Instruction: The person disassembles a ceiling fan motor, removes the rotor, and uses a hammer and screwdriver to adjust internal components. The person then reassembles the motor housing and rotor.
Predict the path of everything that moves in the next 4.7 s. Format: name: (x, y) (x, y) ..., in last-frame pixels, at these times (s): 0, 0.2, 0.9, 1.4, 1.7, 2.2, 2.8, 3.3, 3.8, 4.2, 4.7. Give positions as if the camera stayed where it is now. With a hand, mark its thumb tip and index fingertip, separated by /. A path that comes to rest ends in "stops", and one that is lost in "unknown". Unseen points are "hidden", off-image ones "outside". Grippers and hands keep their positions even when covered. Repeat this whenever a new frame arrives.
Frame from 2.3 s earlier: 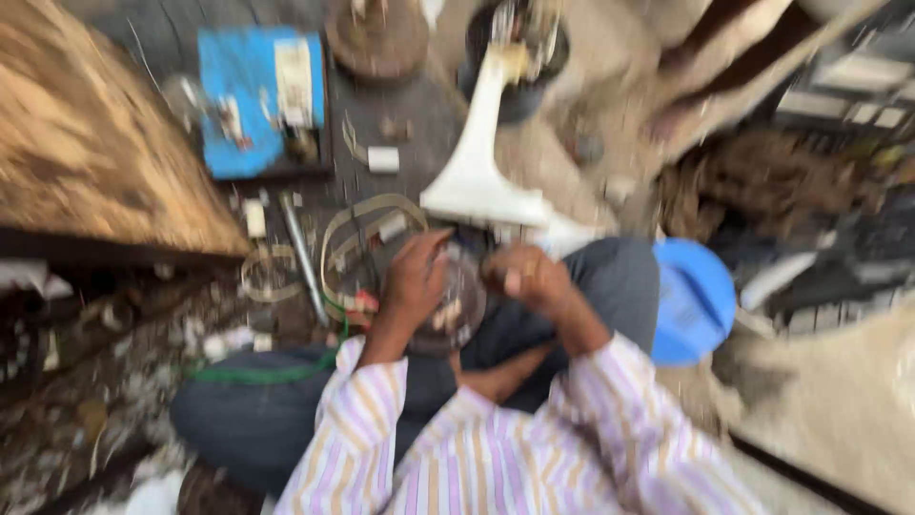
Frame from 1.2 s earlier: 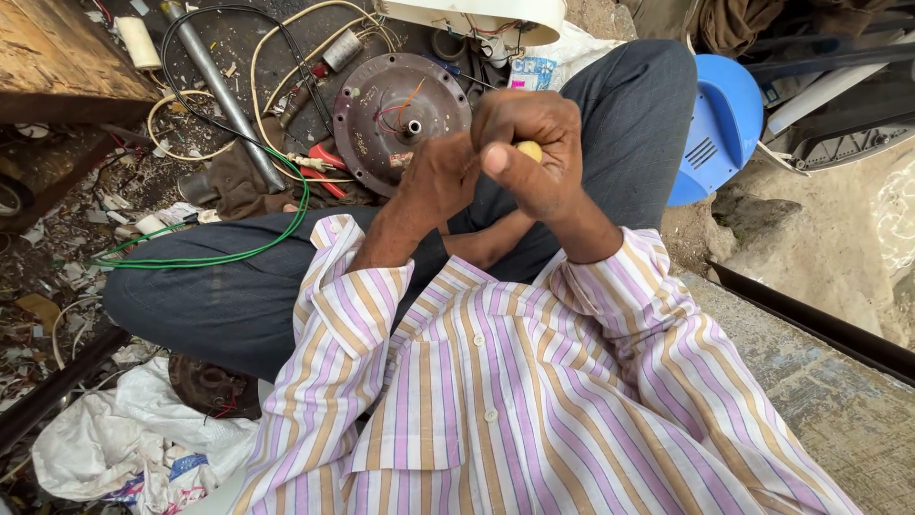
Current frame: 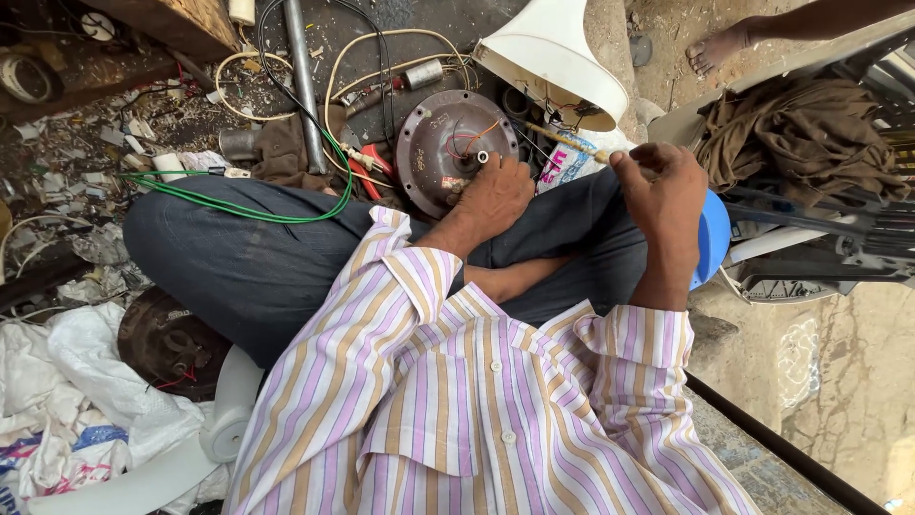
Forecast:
yellow-handled screwdriver: (572, 143) (563, 147) (536, 134) stops
maroon motor cover with copper-wound stator: (455, 152) (455, 152) (455, 152) (455, 152) (455, 152) (455, 152) (455, 152) (455, 152) (455, 152) (463, 167) (522, 156)
left hand: (516, 199)/(511, 194) (518, 200)/(515, 195) (518, 196)/(513, 188) (522, 202)/(516, 196) (520, 197)/(512, 190) (522, 197)/(518, 189) (523, 192)/(517, 191) (517, 196)/(511, 197) (517, 171)/(509, 167) (400, 23)/(387, 3) unknown
right hand: (618, 157)/(639, 155) (597, 164)/(619, 157) (548, 158)/(551, 156) (553, 154)/(554, 155) (556, 154)/(557, 155) (559, 150)/(560, 151) (562, 153)/(563, 152) (558, 150)/(560, 148) (541, 152)/(547, 144) (471, 165)/(483, 150) (572, 132)/(532, 130)

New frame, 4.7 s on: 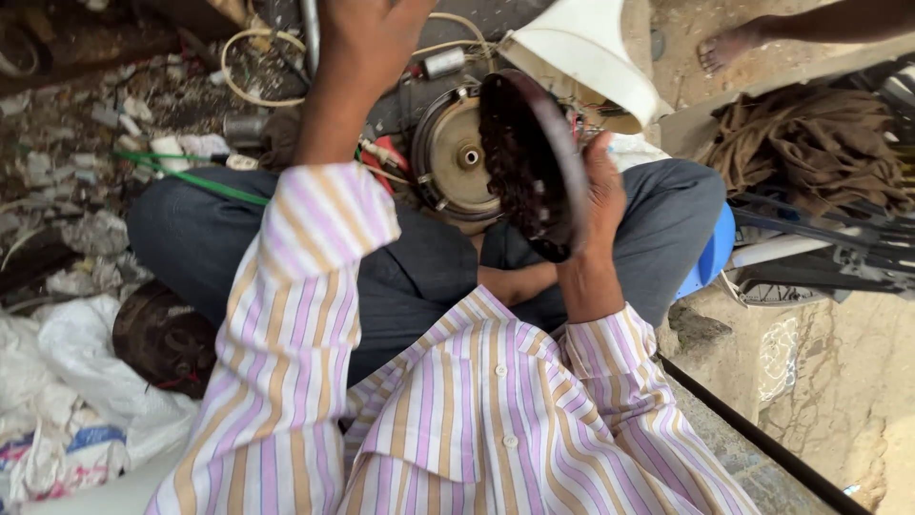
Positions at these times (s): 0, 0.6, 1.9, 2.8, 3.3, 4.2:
maroon motor cover with copper-wound stator: (535, 164) (559, 190) outside outside outside (479, 41)
right hand: (592, 147)/(550, 141) (538, 148)/(502, 157) outside outside (671, 47)/(649, 12) (471, 150)/(495, 78)

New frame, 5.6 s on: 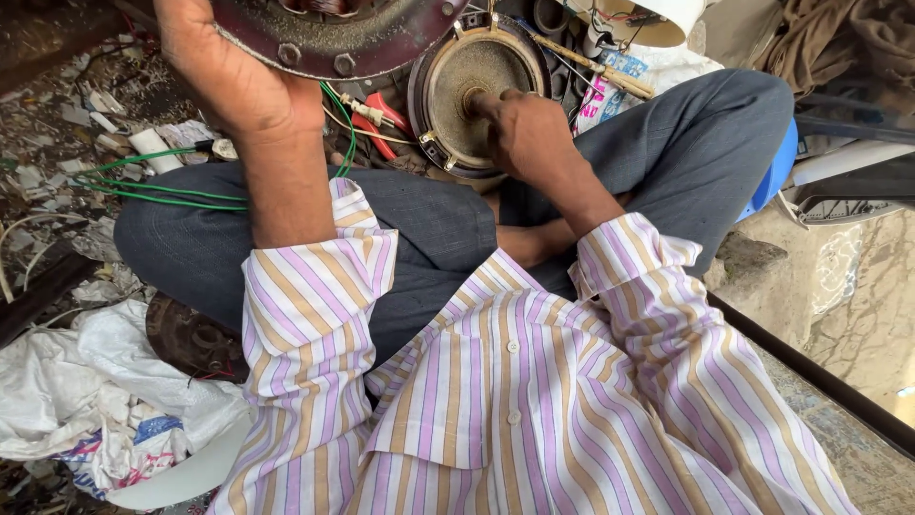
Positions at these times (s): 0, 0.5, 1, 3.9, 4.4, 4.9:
maroon motor cover with copper-wound stator: hidden hidden (358, 13) outside outside outside
right hand: (492, 135)/(479, 110) (497, 127)/(483, 86) (495, 109)/(500, 68) unknown

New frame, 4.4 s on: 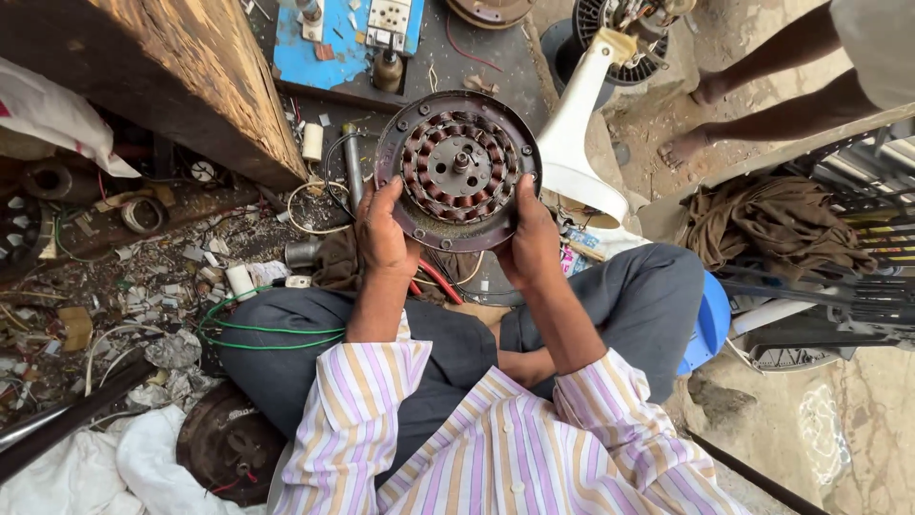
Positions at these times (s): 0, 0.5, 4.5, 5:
maroon motor cover with copper-wound stator: (457, 170) (479, 146) hidden hidden
left hand: (389, 179)/(400, 154) (469, 246)/(419, 149) (379, 175)/(393, 162) (381, 171)/(396, 162)
right hand: (527, 176)/(485, 176) (552, 161)/(509, 162) unknown

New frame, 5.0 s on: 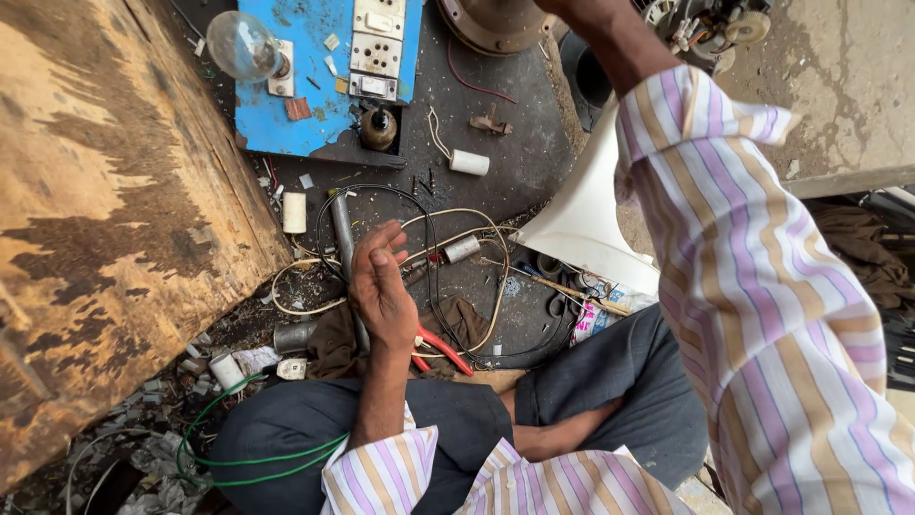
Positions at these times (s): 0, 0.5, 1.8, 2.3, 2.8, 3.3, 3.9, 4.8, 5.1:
brown fan motor with capacitor: hidden hidden (497, 356) (496, 353) (495, 365) (497, 363) (475, 385) (471, 384) (472, 376)
left hand: (375, 256)/(393, 228) (373, 251)/(391, 212) (393, 311)/(401, 299) (401, 303)/(397, 294) (386, 342)/(393, 325) (451, 295)/(441, 294) (428, 345)/(415, 318) (428, 326)/(416, 304) (425, 326)/(417, 313)

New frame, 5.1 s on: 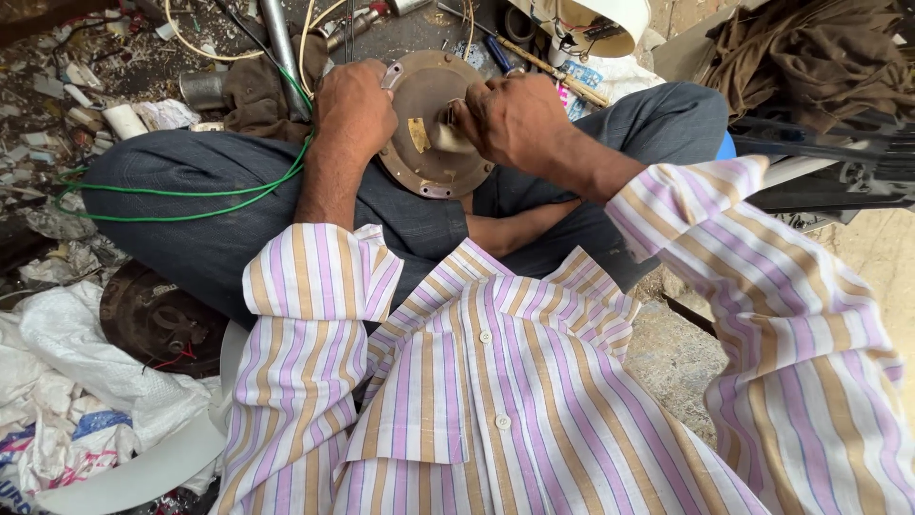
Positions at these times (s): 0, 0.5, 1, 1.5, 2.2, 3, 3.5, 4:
yellow-handled screwdriver: (558, 76) (558, 76) (558, 76) (558, 76) (558, 76) (558, 84) hidden outside
left hand: (387, 100)/(379, 88) (378, 101)/(366, 84) (386, 93)/(370, 78) (395, 86)/(391, 66) (380, 57)/(371, 47) (307, 11)/outside (358, 39)/(362, 18) (346, 30)/(334, 21)
right hand: (456, 118)/(479, 110) (538, 93)/(542, 81) (509, 99)/(514, 95) (522, 106)/(521, 97) (582, 112)/(582, 99) (555, 104)/(566, 102) (664, 64)/(682, 47) (516, 45)/(519, 44)

